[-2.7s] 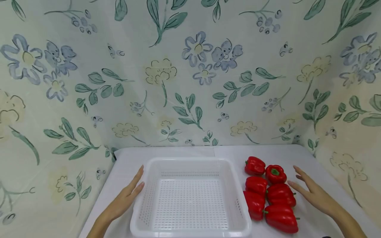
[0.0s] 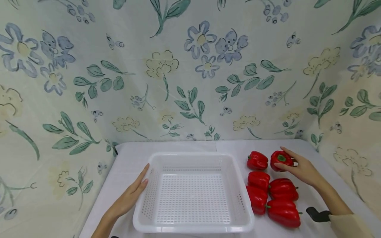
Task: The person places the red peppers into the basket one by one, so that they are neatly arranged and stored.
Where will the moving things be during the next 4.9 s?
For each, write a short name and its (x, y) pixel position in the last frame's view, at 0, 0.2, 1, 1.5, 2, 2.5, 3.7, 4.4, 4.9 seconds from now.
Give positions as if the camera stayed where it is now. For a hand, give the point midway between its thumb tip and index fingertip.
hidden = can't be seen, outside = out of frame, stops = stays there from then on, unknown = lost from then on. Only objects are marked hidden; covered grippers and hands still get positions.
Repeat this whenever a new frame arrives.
red bell pepper: (282, 161) (276, 155) (232, 144) (202, 152) (173, 168) (168, 172) (163, 176) stops
right hand: (283, 157) (278, 151) (233, 140) (201, 149) (172, 167) (165, 172) (161, 177) (176, 167) (223, 150)

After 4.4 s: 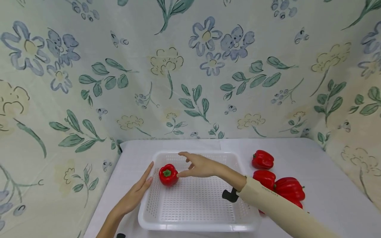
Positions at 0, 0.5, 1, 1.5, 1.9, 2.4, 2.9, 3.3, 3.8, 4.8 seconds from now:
red bell pepper: (263, 160) (263, 160) (263, 160) (263, 160) (264, 159) (263, 158) (262, 158) (263, 158) (263, 146) (214, 150)
right hand: (181, 165) (228, 149) (272, 148) (271, 151) (264, 155) (261, 157) (261, 157) (261, 155) (264, 143) (215, 149)

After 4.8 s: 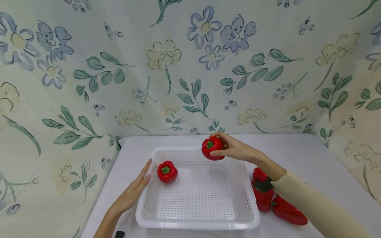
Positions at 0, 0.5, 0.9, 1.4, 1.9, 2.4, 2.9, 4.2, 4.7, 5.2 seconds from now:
red bell pepper: (213, 148) (191, 161) (186, 167) (186, 170) stops
right hand: (214, 146) (192, 159) (186, 167) (187, 170) (190, 170) (191, 171) (190, 171) (284, 154) (305, 176) (302, 182)

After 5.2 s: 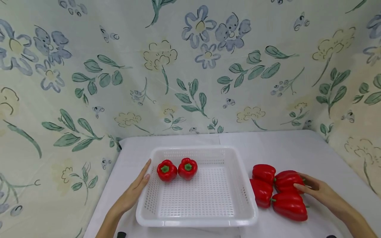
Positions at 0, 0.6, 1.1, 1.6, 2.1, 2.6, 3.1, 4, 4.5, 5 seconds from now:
red bell pepper: (289, 181) (292, 178) (292, 166) (268, 155) (245, 152) (221, 157) (215, 162) (210, 164) (206, 168) (205, 169)
right hand: (301, 179) (304, 173) (302, 161) (275, 150) (249, 148) (223, 154) (216, 158) (209, 163) stops

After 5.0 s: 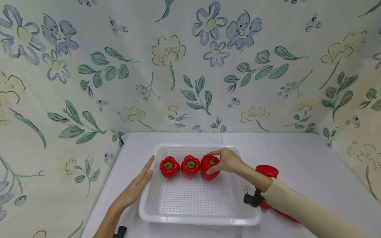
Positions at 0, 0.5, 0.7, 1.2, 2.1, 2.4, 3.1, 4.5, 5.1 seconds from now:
red bell pepper: (210, 167) (209, 167) (209, 166) (210, 170) (215, 179) stops
large red bell pepper: (287, 215) (287, 215) (287, 215) (287, 215) (287, 215) (287, 215) (287, 215) (308, 189) (304, 162)
right hand: (211, 164) (211, 164) (210, 164) (212, 161) (229, 163) (237, 159) (280, 168) (302, 186) (271, 159)

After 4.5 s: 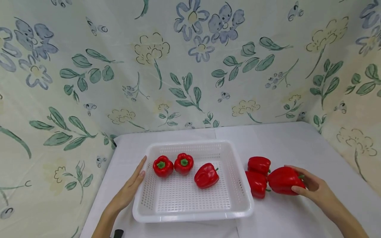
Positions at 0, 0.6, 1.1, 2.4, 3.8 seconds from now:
large red bell pepper: (286, 180) (256, 159) (214, 153) (165, 187) (160, 196)
right hand: (292, 176) (261, 152) (215, 149) (162, 187) (161, 195)

